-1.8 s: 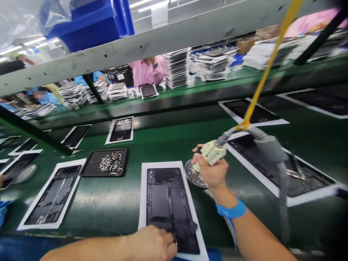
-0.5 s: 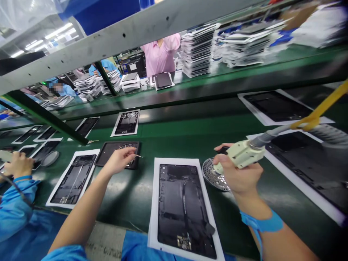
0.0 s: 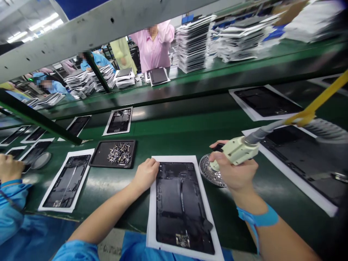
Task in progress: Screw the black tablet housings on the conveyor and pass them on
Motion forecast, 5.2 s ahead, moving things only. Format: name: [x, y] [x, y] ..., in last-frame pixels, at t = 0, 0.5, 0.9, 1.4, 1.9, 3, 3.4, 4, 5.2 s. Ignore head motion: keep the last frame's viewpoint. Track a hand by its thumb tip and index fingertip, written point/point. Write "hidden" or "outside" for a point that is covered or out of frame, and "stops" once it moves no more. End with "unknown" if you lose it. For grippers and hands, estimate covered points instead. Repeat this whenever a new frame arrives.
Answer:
pale green electric screwdriver: [238, 151] [240, 150] [239, 146] [238, 145] [240, 145] [163, 151] [197, 145] [240, 143] [265, 146]
black tablet housing on white sheet: [181, 205] [181, 205] [181, 205] [181, 205] [181, 205] [181, 205] [181, 205] [176, 175] [175, 163]
left hand: [156, 166]/[157, 170] [158, 167]/[159, 165] [157, 162]/[156, 166] [157, 162]/[156, 166] [158, 161]/[157, 165] [158, 162]/[158, 165] [158, 161]/[159, 163] [171, 143]/[171, 145] [210, 175]/[215, 165]
right hand: [212, 151]/[215, 151] [213, 148]/[217, 146] [214, 143]/[223, 137] [213, 143]/[220, 137] [214, 143]/[222, 137] [151, 155]/[153, 148] [177, 147]/[182, 138] [216, 142]/[223, 135] [233, 141]/[242, 135]

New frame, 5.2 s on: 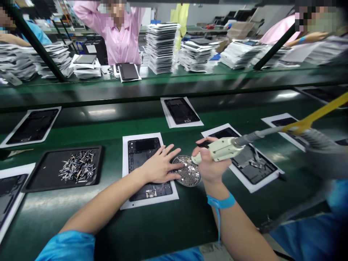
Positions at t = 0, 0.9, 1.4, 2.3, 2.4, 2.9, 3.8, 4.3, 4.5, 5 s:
pale green electric screwdriver: [223, 149] [209, 148] [209, 149] [169, 178] [167, 179] [166, 182] [205, 160] [204, 158] [204, 157] [200, 160]
black tablet housing on white sheet: [148, 167] [148, 167] [148, 167] [148, 167] [148, 167] [148, 167] [147, 170] [118, 132] [99, 117] [93, 119]
black tablet housing on white sheet: [181, 111] [181, 111] [181, 111] [181, 111] [181, 111] [181, 111] [181, 111] [181, 111] [181, 111] [147, 112]
left hand: [180, 178]/[183, 167] [144, 150]/[144, 145] [144, 148]/[143, 144] [145, 148]/[145, 145] [146, 149]/[145, 145] [146, 148]/[146, 144] [128, 172]/[127, 171] [103, 134]/[107, 135] [88, 121]/[88, 121] [143, 131]/[145, 129]
right hand: [200, 146]/[206, 140] [189, 148]/[195, 142] [188, 148]/[194, 142] [151, 185]/[152, 172] [150, 186]/[151, 171] [147, 189]/[149, 176] [183, 160]/[186, 154] unknown

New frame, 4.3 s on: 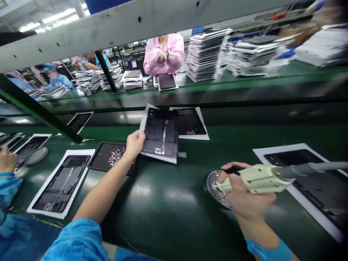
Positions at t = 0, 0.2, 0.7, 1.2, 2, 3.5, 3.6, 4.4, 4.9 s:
pale green electric screwdriver: [257, 177] [257, 176] [250, 178] [245, 177] [250, 172] [253, 169] stops
black tablet housing on white sheet: [161, 133] [146, 118] [120, 133] stops
black tablet housing on white sheet: [189, 122] [189, 122] [186, 119] [183, 119] [177, 126] [183, 215] stops
left hand: [143, 134]/[145, 135] [132, 122]/[131, 122] [177, 136]/[179, 134] [173, 134]/[179, 135] [171, 142]/[174, 143] [128, 146]/[127, 149] [129, 146]/[127, 150] [147, 159]/[149, 159] [159, 168]/[160, 171]

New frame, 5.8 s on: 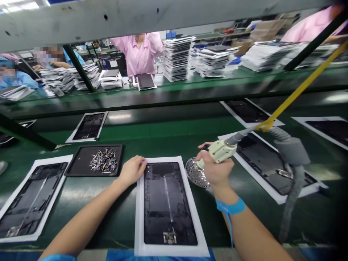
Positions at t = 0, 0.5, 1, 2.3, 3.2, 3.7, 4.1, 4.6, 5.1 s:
pale green electric screwdriver: [221, 151] [221, 150] [220, 150] [151, 152] [222, 153] [216, 153] [215, 152] [217, 153] [186, 169]
black tablet housing on white sheet: [167, 202] [167, 202] [167, 202] [167, 202] [166, 200] [161, 167] [134, 122] stops
left hand: [146, 164]/[145, 165] [145, 162]/[146, 165] [146, 162]/[146, 165] [145, 162]/[145, 166] [160, 158]/[157, 161] [157, 138]/[155, 141] stops
right hand: [200, 150]/[204, 147] [201, 148]/[205, 144] [199, 148]/[204, 145] [138, 157]/[141, 150] [201, 152]/[206, 146] [197, 152]/[201, 146] [196, 152]/[201, 146] [197, 152]/[202, 146] [172, 172]/[173, 162]

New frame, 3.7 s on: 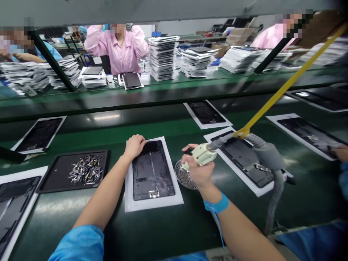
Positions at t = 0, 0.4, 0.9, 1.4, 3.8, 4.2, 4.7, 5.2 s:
pale green electric screwdriver: [203, 154] [202, 154] [204, 155] [175, 175] [193, 162] [219, 157] [215, 154] [210, 153]
black tablet housing on white sheet: [152, 170] [119, 125] stops
black tablet housing on white sheet: [206, 113] [206, 113] [206, 113] [206, 113] [184, 113] [167, 146] [156, 208] [159, 211]
left hand: [146, 141]/[144, 143] [146, 141]/[144, 144] [146, 141]/[145, 144] [148, 142]/[146, 144] [182, 128]/[183, 130] [152, 166]/[154, 169] outside/[147, 255] [116, 197]/[118, 198]
right hand: [185, 155]/[189, 148] [184, 155]/[188, 148] [185, 154]/[189, 148] [161, 179]/[162, 168] [180, 164]/[182, 158] [198, 156]/[202, 150] [195, 154]/[198, 148] [191, 154]/[193, 150]

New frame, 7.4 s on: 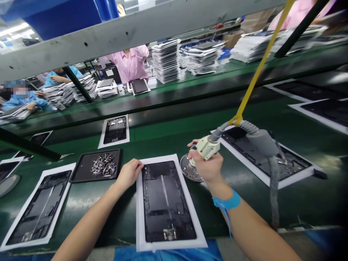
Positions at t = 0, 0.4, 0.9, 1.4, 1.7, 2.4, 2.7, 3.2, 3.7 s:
pale green electric screwdriver: [207, 147] [207, 147] [212, 148] [214, 145] [214, 145] [203, 146] [156, 151] [148, 152] [177, 145]
left hand: [141, 166]/[141, 169] [142, 169]/[142, 172] [144, 166]/[141, 170] [146, 166]/[142, 169] [146, 166]/[143, 170] [144, 168]/[143, 170] [145, 168]/[143, 170] [147, 168]/[142, 171] [147, 163]/[147, 165]
right hand: [189, 150]/[191, 145] [189, 150]/[191, 146] [192, 149]/[196, 143] [195, 146]/[199, 142] [194, 145]/[199, 141] [184, 145]/[188, 141] [143, 155]/[147, 148] [136, 157]/[140, 151] [160, 148]/[163, 141]

